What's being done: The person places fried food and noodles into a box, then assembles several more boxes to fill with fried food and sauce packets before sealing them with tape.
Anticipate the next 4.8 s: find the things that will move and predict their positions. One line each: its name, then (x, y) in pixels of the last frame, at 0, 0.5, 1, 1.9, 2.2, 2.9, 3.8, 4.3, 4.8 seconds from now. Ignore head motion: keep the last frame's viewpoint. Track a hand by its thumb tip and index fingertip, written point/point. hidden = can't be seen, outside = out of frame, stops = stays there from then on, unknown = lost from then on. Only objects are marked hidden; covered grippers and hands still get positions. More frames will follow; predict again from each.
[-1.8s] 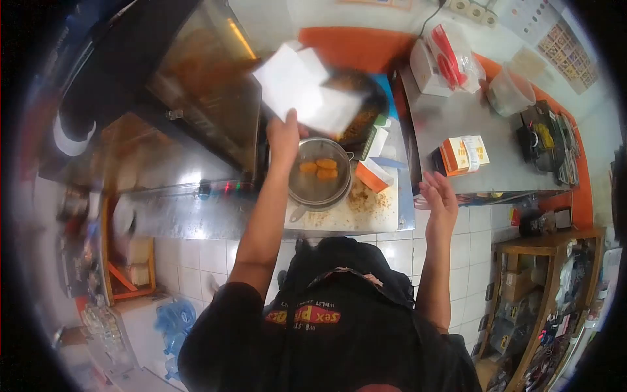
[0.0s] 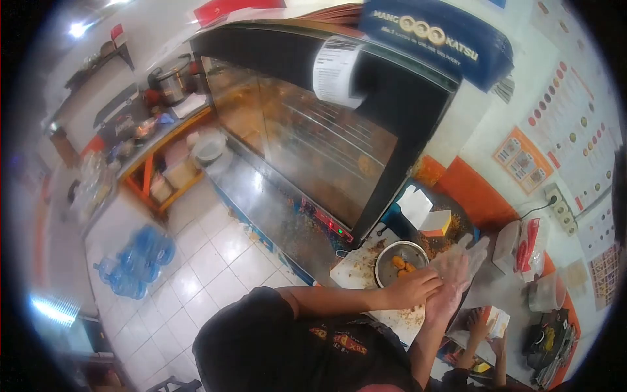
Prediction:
white and orange paper food box: (446, 290) (446, 290) (446, 290) (446, 290) (446, 290) (430, 303) (436, 300) (436, 300) (453, 311)
round metal mesh strainer: (402, 266) (402, 266) (402, 266) (402, 266) (402, 266) (402, 266) (402, 266) (398, 257) (396, 252)
golden fried nuggets: (405, 267) (405, 267) (405, 267) (396, 274) (412, 267) hidden (434, 303) (434, 303) (449, 312)
left hand: (434, 292)/(440, 283) (412, 312)/(420, 311) (351, 265)/(360, 251) (353, 274)/(358, 264) (352, 273)/(360, 263) (353, 274)/(358, 265) (359, 278)/(359, 275) (352, 266)/(353, 268) (349, 266)/(352, 265)
right hand: (472, 282)/(464, 254) (430, 267)/(454, 245) (408, 278)/(416, 256) (398, 280)/(396, 268) (420, 267)/(421, 261) (410, 304)/(415, 296) (398, 270)/(403, 261) (448, 310)/(458, 308) (447, 327)/(452, 327)

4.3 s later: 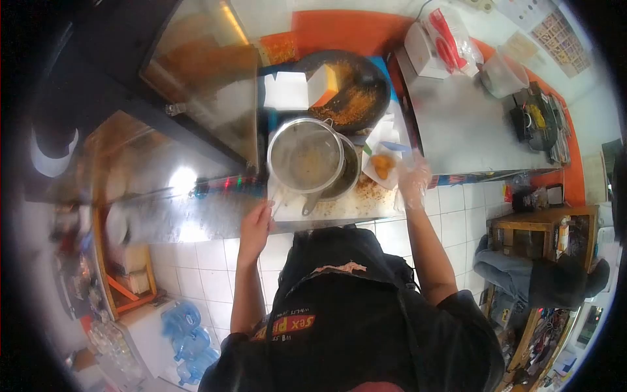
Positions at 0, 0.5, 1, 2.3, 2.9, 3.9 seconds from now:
white and orange paper food box: (312, 88) (312, 88) (312, 88) (307, 76) (244, 216) (284, 189)
white and orange paper food box: (383, 162) (414, 155) (463, 138) stops
round metal mesh strainer: (306, 156) (299, 154) (313, 140) (358, 100) (339, 94) (339, 94)
metal serving ladle: (312, 201) (312, 201) (312, 201) (312, 201) (312, 201) (349, 170)
portion of yellow noodles: hidden hidden hidden (309, 167) (309, 167) (329, 178)
golden fried nuggets: (382, 166) (411, 158) (456, 144) stops
left hand: (269, 209)/(274, 206) (265, 212)/(270, 206) (285, 197)/(291, 192) (290, 91)/(291, 93) (216, 241)/(205, 236) (284, 219)/(275, 217)
right hand: (405, 161)/(415, 152) (422, 172)/(427, 168) (450, 164)/(454, 167) (359, 136)/(361, 137) (380, 164)/(385, 169) (353, 187)/(368, 194)

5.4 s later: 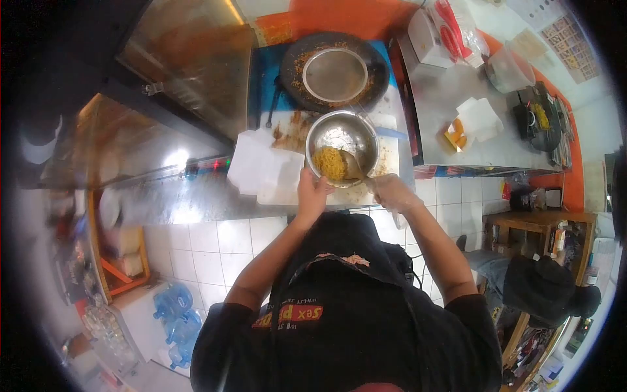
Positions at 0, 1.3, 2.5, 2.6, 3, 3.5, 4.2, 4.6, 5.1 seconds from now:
metal serving ladle: (355, 171) (305, 165) (342, 155) stops
portion of yellow noodles: (330, 163) (281, 157) (277, 175) (277, 175) (277, 175) (277, 175) (277, 175) (280, 173) (281, 171)
left hand: (324, 178)/(319, 171) (251, 181)/(244, 181) (261, 206)/(248, 196) (267, 214)/(252, 200) (269, 213)/(272, 204) (239, 185)/(244, 183) (229, 202)/(236, 196) (258, 196)/(255, 192) (265, 188)/(261, 192)
right hand: (377, 193)/(376, 191) (331, 195)/(323, 191) (369, 179)/(375, 161) (359, 180)/(368, 162) (287, 239)/(277, 216) (345, 264)/(330, 225) (291, 118)/(294, 106) (276, 199)/(277, 195) (280, 201)/(282, 199)

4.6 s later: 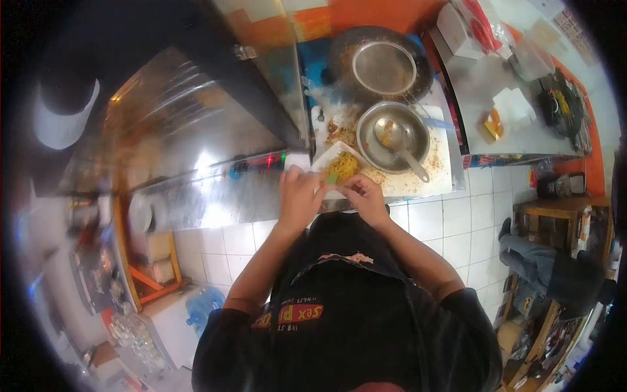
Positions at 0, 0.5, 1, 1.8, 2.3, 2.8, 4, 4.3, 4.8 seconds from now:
white and orange paper food box: (335, 167) (340, 166) (342, 171) (338, 163) (345, 152) (342, 152) (324, 194) (317, 190) (317, 186)
portion of yellow noodles: (343, 166) (343, 163) (343, 167) hidden hidden hidden (320, 183) hidden hidden
left hand: (330, 188)/(327, 184) (334, 180)/(329, 185) (337, 187)/(334, 189) (342, 183)/(341, 177) (348, 172)/(348, 169) (346, 169)/(343, 167) (314, 214)/(308, 201) (305, 195)/(300, 185) (304, 179)/(302, 169)
right hand: (343, 192)/(344, 187) (349, 193)/(352, 191) (347, 189)/(349, 184) (346, 198)/(354, 191) (357, 189)/(357, 182) (356, 186)/(357, 179) (342, 212)/(347, 195) (330, 192)/(336, 179) (323, 175)/(324, 163)

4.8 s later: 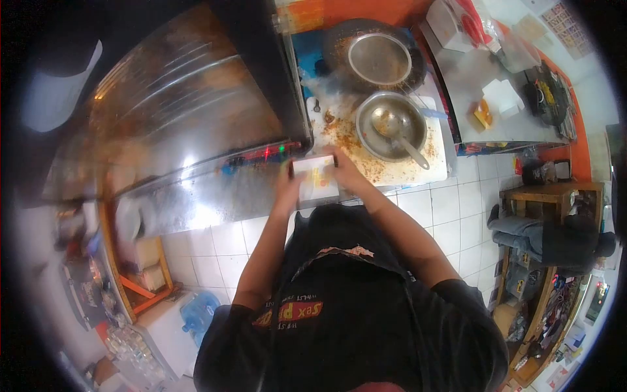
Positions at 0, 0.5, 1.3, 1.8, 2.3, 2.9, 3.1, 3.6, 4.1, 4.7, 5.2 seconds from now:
white and orange paper food box: (315, 177) (317, 200) (258, 183) (262, 185) (269, 211) (440, 150) (480, 136) (508, 108) (511, 111) (514, 107) (514, 107)
white and orange paper food box: (490, 108) (490, 108) (490, 108) (490, 108) (495, 115) (528, 109) stops
golden fried nuggets: (483, 114) (483, 114) (483, 114) (483, 114) (491, 121) (524, 110) stops
left hand: (304, 171)/(300, 161) (296, 179)/(299, 172) (239, 184)/(234, 191) (261, 184)/(255, 184) (286, 214)/(270, 210) (452, 166)/(440, 164) (490, 125)/(482, 125) (516, 106)/(509, 101) (522, 117)/(516, 112) (535, 101)/(529, 92) (533, 94)/(529, 94)
right hand: (322, 166)/(323, 154) (322, 171)/(319, 169) (436, 140)/(436, 134) (495, 134)/(495, 139) (498, 131)/(496, 132) (536, 138)/(536, 138) (558, 146)/(559, 145) (566, 94)/(565, 92) (548, 82)/(548, 81) (551, 83)/(551, 82) (558, 82)/(558, 81)

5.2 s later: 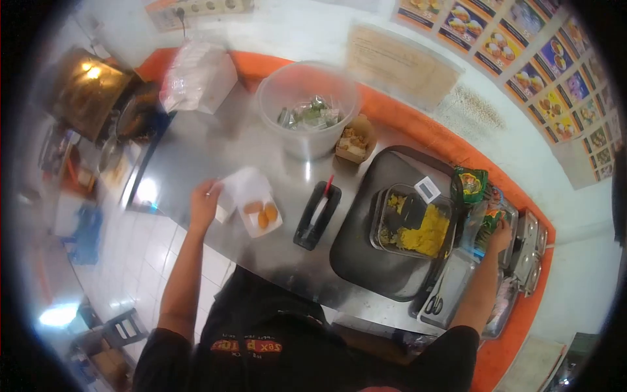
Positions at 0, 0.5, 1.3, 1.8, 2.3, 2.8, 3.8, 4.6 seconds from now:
white and orange paper food box: (257, 210) (256, 211) (258, 211) (264, 214) (269, 214) (266, 218) (282, 211) (283, 206)
orange and green sauce packet: (493, 220) (488, 225) (247, 217) (254, 219) (264, 221) (264, 225) (260, 200) (257, 197)
left hand: (220, 186)/(220, 184) (216, 195)/(214, 194) (215, 225)/(225, 204) (241, 213)/(240, 209) (251, 228)/(249, 227) (249, 232)/(248, 231) (262, 225)/(266, 224) (261, 222)/(267, 219)
right hand: (500, 221)/(502, 219) (490, 237)/(492, 234) (230, 233)/(232, 219) (247, 231)/(252, 229) (252, 238)/(254, 240) (249, 241)/(256, 236) (258, 238)/(268, 238) (261, 233)/(267, 230)

